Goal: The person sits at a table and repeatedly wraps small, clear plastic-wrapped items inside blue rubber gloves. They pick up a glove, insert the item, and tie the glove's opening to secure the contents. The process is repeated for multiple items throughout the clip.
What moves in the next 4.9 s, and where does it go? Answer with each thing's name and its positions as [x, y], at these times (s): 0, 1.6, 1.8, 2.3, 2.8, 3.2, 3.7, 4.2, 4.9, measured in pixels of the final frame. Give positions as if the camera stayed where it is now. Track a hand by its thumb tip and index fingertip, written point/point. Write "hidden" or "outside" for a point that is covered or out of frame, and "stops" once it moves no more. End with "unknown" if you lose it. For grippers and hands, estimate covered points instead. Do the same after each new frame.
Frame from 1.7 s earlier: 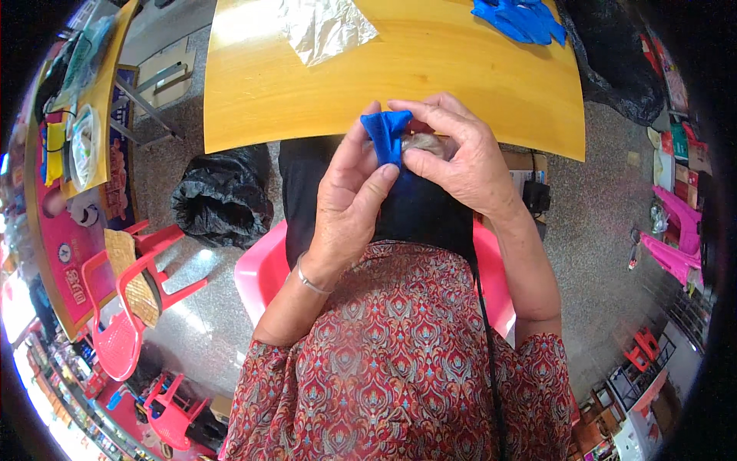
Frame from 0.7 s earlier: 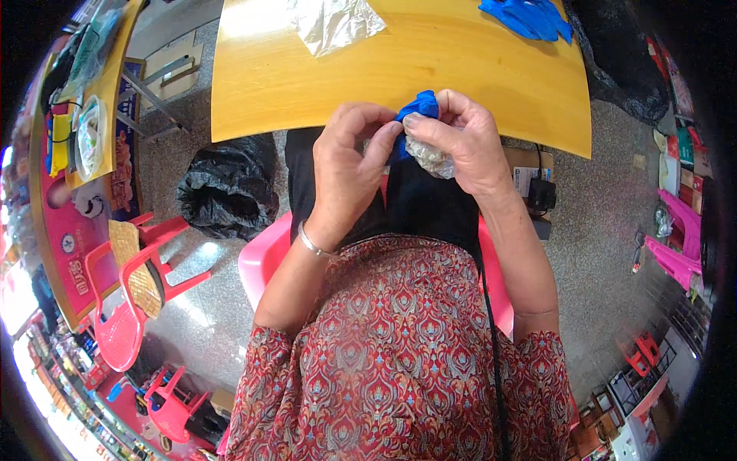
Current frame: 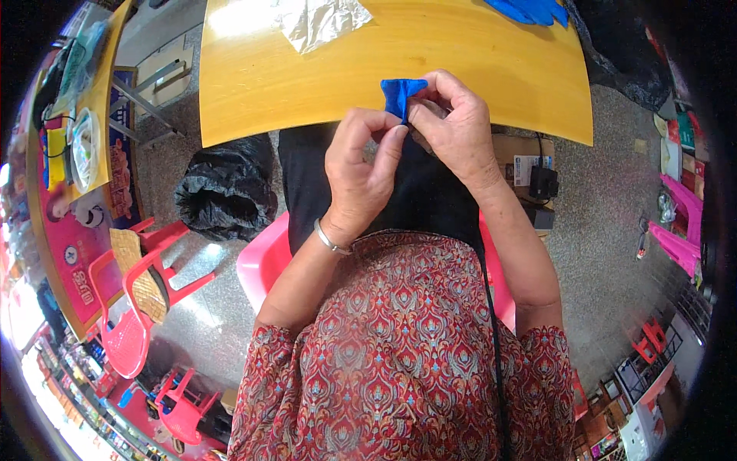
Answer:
blue glove-like pouch: [401, 96] [403, 120] [397, 119] [407, 130] [428, 126] [419, 126] [411, 123] [423, 124] [414, 133]
crumpled clear plastic wad: [426, 124] [427, 162] [425, 152] [438, 154] [439, 164] [438, 157] [412, 167] [401, 154] [399, 157]
left hand: [398, 130]/[390, 125] [412, 154]/[410, 131] [402, 149]/[403, 130] [411, 166]/[412, 137] [408, 153]/[414, 142] [420, 156]/[408, 133] [402, 149]/[394, 129] [402, 152]/[404, 135] [399, 155]/[385, 139]
right hand: [403, 102]/[414, 92] [424, 149]/[422, 123] [420, 163]/[417, 132] [424, 160]/[430, 128] [424, 141]/[431, 126] [415, 139]/[424, 131] [426, 133]/[420, 141] [433, 133]/[430, 139] [427, 148]/[434, 147]

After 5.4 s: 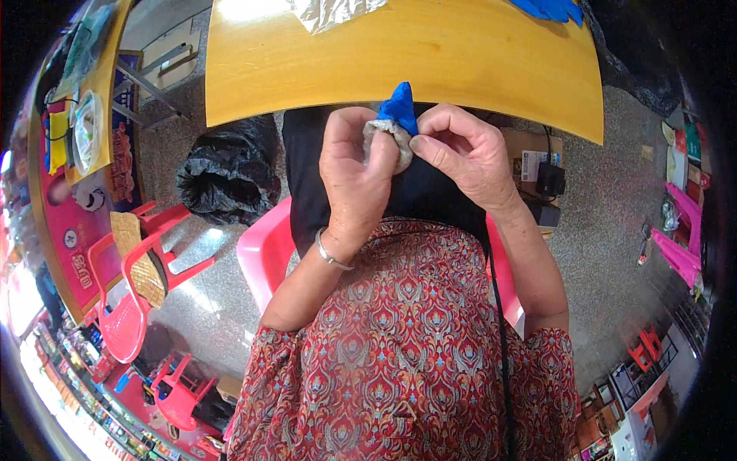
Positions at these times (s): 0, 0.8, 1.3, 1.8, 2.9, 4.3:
blue glove-like pouch: [400, 109] [414, 110] [409, 120] [398, 109] [365, 130] [401, 124]
crumpled clear plastic wad: [389, 141] [401, 140] [401, 152] [406, 163] [393, 154] [431, 147]
left hand: [383, 131]/[376, 117] [399, 132]/[387, 116] [405, 149]/[389, 128] [381, 117]/[399, 111] [318, 119]/[364, 95] [392, 132]/[408, 97]
right hand: [417, 145]/[422, 141] [428, 150]/[437, 146] [417, 148]/[420, 126] [411, 140]/[424, 118] [399, 171]/[392, 144] [428, 146]/[417, 121]

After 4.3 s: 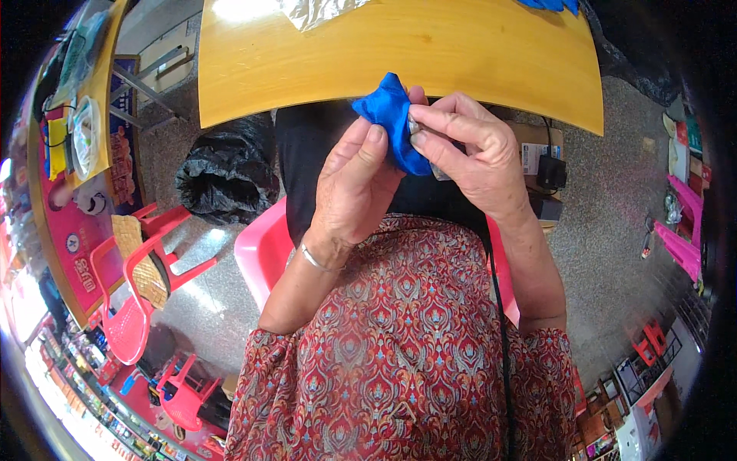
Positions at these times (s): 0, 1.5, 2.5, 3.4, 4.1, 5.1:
blue glove-like pouch: [393, 118] [411, 102] [391, 133] [396, 133] [375, 43] [377, 46]
crumpled clear plastic wad: [424, 141] [435, 125] [418, 139] [420, 144] [392, 60] [396, 61]
left hand: [382, 126]/[400, 91] [399, 128]/[404, 108] [398, 166]/[397, 127] [395, 162]/[380, 125] [362, 76]/[354, 63] [365, 73]/[360, 66]
right hand: [421, 140]/[409, 114] [411, 114]/[417, 100] [421, 157]/[419, 125] [412, 151]/[413, 97] [392, 66]/[392, 26] [393, 78]/[380, 57]

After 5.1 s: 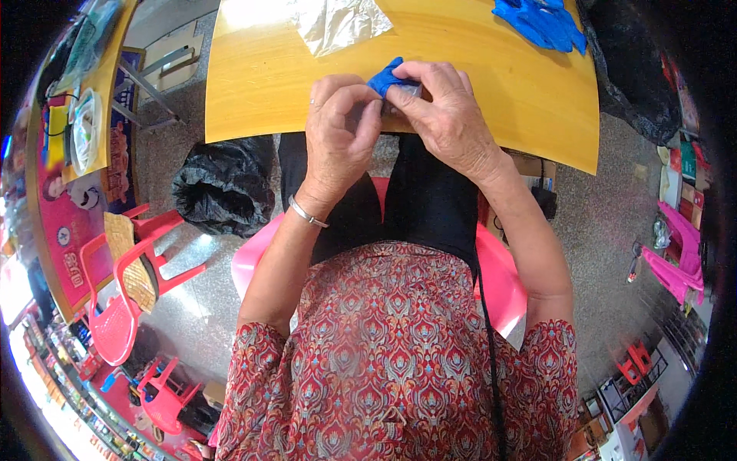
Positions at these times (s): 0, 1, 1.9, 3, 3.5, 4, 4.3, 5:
blue glove-like pouch: [389, 78] [373, 93] [342, 120] [346, 106] [341, 115] [366, 133] [358, 140] [385, 165]
crumpled clear plastic wad: [405, 96] [403, 99] [383, 140] [372, 137] [371, 140] [396, 135] [389, 147] [406, 135]
left hand: [374, 105]/[371, 99] [373, 113]/[370, 82] [313, 133]/[347, 93] [309, 129]/[371, 76] [328, 148]/[378, 89] [325, 121]/[361, 79] [317, 123]/[345, 97] [360, 168]/[377, 132]
right hand: [401, 112]/[391, 90] [396, 87]/[403, 77] [380, 166]/[384, 128] [376, 177]/[376, 136] [378, 177]/[372, 132] [398, 168]/[388, 132] [386, 167]/[387, 131] [397, 167]/[387, 145]

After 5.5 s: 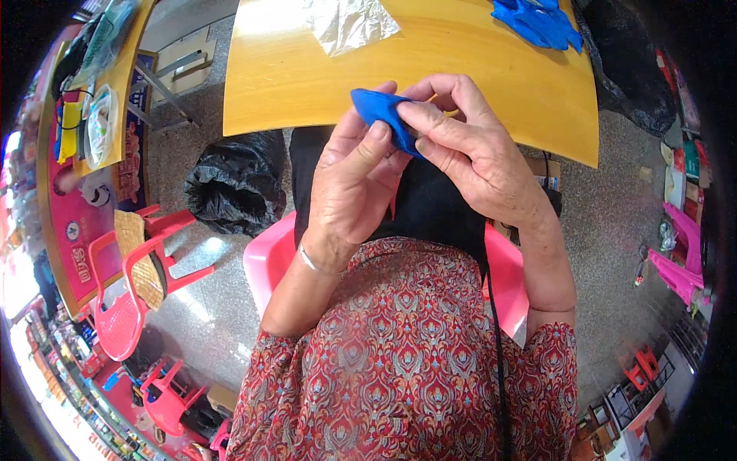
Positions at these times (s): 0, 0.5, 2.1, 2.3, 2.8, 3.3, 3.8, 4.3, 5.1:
blue glove-like pouch: [385, 114] [387, 119] [383, 121] [376, 118] [364, 127] [346, 125] [362, 116] [344, 135] [348, 133]
crumpled clear plastic wad: hidden hidden [410, 131] [408, 130] [391, 135] [375, 138] [369, 134] [352, 152] [362, 146]
left hand: [378, 123]/[386, 88] [379, 134]/[393, 106] [395, 143]/[396, 109] [388, 141]/[392, 109] [381, 143]/[380, 115] [360, 136]/[357, 101] [361, 143]/[349, 101] [365, 143]/[330, 104] [366, 144]/[331, 108]
right hand: [421, 144]/[401, 113] [428, 138]/[416, 112] [418, 148]/[402, 117] [426, 145]/[404, 110] [408, 156]/[410, 133] [397, 152]/[404, 130] [397, 156]/[404, 148] [388, 169]/[398, 164] [387, 149]/[397, 138]

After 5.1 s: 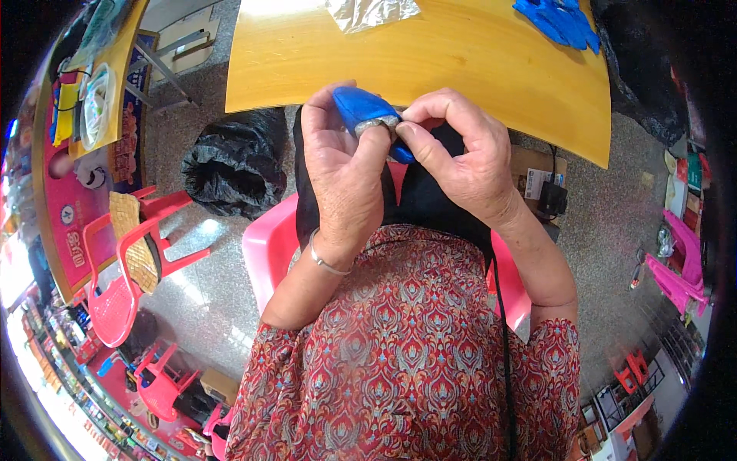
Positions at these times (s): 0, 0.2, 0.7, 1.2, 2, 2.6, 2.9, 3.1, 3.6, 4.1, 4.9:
blue glove-like pouch: [364, 111] [370, 112] [369, 120] [379, 124] [364, 130] [368, 134] [381, 129] [369, 126] [376, 128] [393, 141] [378, 130]
crumpled clear plastic wad: [378, 126] [385, 130] [385, 130] [384, 130] [382, 132] [381, 143] [388, 142] [378, 137] [384, 141] [395, 134] [397, 126]
left hand: [383, 124]/[347, 84] [387, 126]/[356, 83] [387, 127]/[358, 93] [368, 121]/[366, 94] [333, 115]/[364, 100] [327, 106]/[369, 85] [341, 104]/[384, 87] [330, 104]/[369, 84] [334, 111]/[394, 97] [358, 118]/[410, 113] [346, 117]/[397, 94]
right hand: [406, 130]/[417, 120] [410, 128]/[418, 119] [408, 134]/[414, 126] [409, 137]/[413, 109] [392, 169]/[396, 128] [396, 154]/[400, 138] [399, 149]/[403, 130] [393, 156]/[392, 134] [390, 178]/[374, 136] [404, 148]/[399, 125] [404, 151]/[408, 137]

